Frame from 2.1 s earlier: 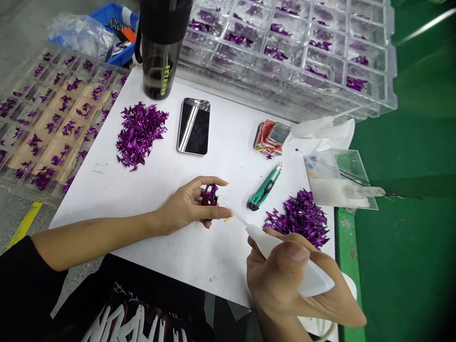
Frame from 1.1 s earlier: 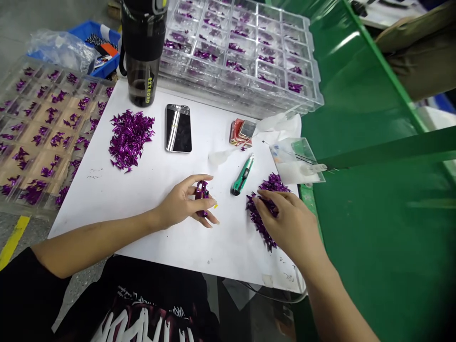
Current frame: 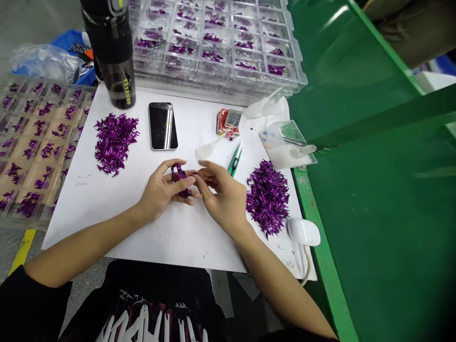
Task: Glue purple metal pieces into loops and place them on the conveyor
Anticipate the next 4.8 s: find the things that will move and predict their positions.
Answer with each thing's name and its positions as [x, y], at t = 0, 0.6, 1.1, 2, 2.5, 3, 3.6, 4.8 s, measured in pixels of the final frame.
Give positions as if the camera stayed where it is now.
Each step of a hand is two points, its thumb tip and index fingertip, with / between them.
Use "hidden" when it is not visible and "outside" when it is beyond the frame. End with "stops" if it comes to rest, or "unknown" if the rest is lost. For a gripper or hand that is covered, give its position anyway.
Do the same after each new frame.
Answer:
purple toy car shell: [180, 181] [185, 182] [179, 186] [182, 185] [183, 183] [183, 184] [184, 184] [189, 188]
left hand: [201, 178]/[186, 163] [190, 167]/[191, 169] [182, 167]/[186, 167] [180, 168]/[182, 176] [181, 167]/[191, 171] [182, 165]/[190, 169] [185, 166]/[194, 167] [195, 176]/[202, 174]
right hand: [199, 176]/[193, 169] [196, 183]/[188, 172] [184, 182]/[179, 173] [186, 181]/[183, 177] [191, 178]/[187, 177] [190, 180]/[187, 176] [189, 180]/[185, 176] [182, 187]/[183, 183]

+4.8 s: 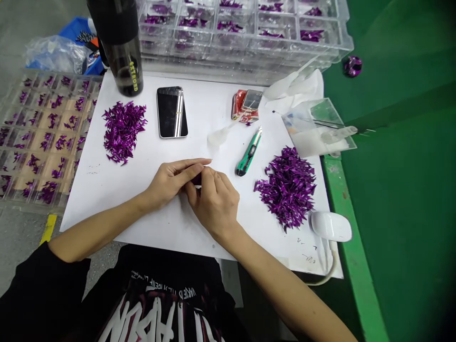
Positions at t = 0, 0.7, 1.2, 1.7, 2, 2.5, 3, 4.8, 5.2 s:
white squeeze glue bottle: [219, 138] [219, 138] [219, 138] [219, 138] [219, 138] [219, 138] [219, 138] hidden [292, 169]
purple toy car shell: [197, 178] [201, 265] [187, 265] [186, 264] [181, 284] [191, 217] [201, 187] [194, 169] [193, 169]
left hand: [204, 165]/[212, 163] [210, 284]/[205, 240] [200, 285]/[190, 283] [199, 286]/[189, 280] [200, 310]/[202, 264] [211, 221]/[203, 208] [221, 189]/[215, 166] [220, 175]/[206, 158] [214, 176]/[205, 156]
right hand: [190, 177]/[192, 173] [204, 272]/[203, 246] [179, 221]/[180, 221] [181, 209]/[184, 206] [201, 213]/[216, 201] [242, 220]/[258, 212] [245, 198]/[252, 194] unknown

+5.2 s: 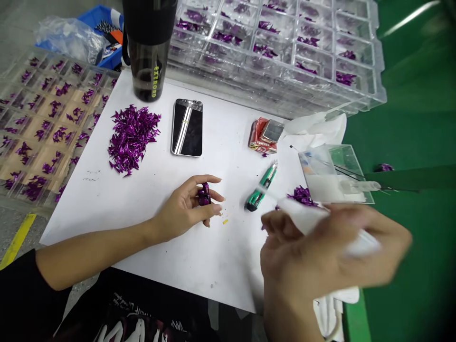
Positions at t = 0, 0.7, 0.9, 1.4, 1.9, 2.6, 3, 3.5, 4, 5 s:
white squeeze glue bottle: [324, 226] [236, 175] stops
purple toy car shell: [204, 196] [202, 206] [201, 208] [200, 208] [204, 202] [214, 199] [215, 204] [215, 215] [210, 221] [211, 219]
small purple metal piece: hidden hidden [149, 151] [180, 168] [219, 190] [214, 191] hidden hidden hidden hidden
left hand: [230, 213]/[219, 183] [218, 216]/[219, 211] [221, 221]/[216, 221] [227, 215]/[219, 198] [227, 202]/[215, 179] [218, 206]/[219, 184] [223, 215]/[220, 166] [225, 225]/[221, 194] [203, 226]/[211, 218] [212, 229]/[213, 216]
right hand: [317, 203]/[303, 204] [142, 173]/[143, 171] [144, 156]/[147, 158] [186, 162]/[179, 160] [220, 196]/[217, 187] [216, 203]/[211, 191] [213, 206]/[215, 185] [329, 213]/[314, 198] unknown

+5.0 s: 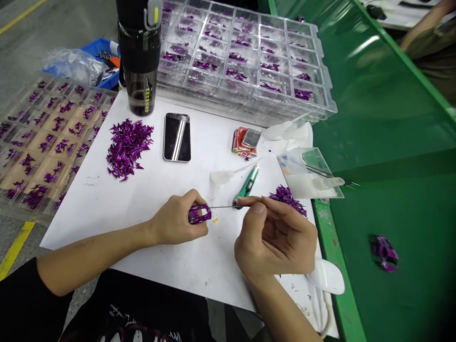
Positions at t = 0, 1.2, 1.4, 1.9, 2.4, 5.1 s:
white squeeze glue bottle: [222, 177] [222, 177] [222, 177] [222, 177] [222, 177] [291, 240]
purple toy car shell: [199, 214] [214, 216] [222, 225] [264, 256] outside hidden
purple toy car shell: [385, 253] [385, 253] [385, 253] [385, 253] [441, 315] [193, 195]
left hand: [202, 225]/[203, 213] [220, 229]/[224, 201] [225, 226]/[217, 203] [222, 261]/[236, 215] [230, 228]/[234, 223] [219, 212]/[209, 185]
right hand: [254, 202]/[266, 196] [350, 203]/[334, 201] [217, 241]/[223, 221] [259, 260]/[262, 245] [440, 301]/[434, 322] [296, 222]/[283, 241]

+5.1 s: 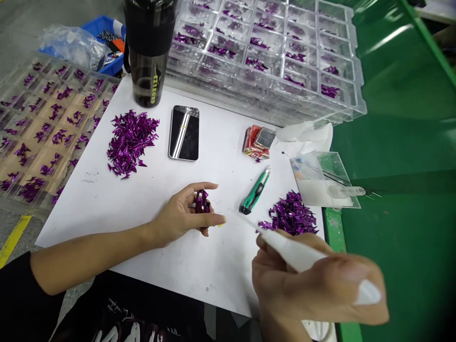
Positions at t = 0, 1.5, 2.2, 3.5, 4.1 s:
white squeeze glue bottle: [310, 259] [223, 176] stops
purple toy car shell: [202, 203] [202, 215] [206, 205] [209, 220] [192, 330]
small purple metal piece: hidden [303, 202] [220, 198] hidden hidden
left hand: [229, 222]/[217, 188] [221, 217]/[212, 191] [212, 188]/[212, 184] [217, 212]/[221, 200] [189, 336]/[195, 308]
right hand: [322, 242]/[300, 259] [320, 193]/[320, 197] [226, 205]/[224, 203] [199, 214]/[204, 210] [199, 340]/[198, 304]

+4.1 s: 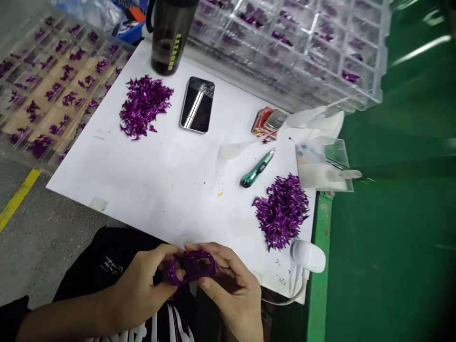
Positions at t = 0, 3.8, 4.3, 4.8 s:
white squeeze glue bottle: [231, 150] hidden [251, 146] [233, 140]
purple toy car shell: [190, 268] [206, 169] [206, 167] [204, 164]
left hand: [186, 273]/[193, 253] [237, 180]/[224, 154] [228, 175]/[224, 156] unknown

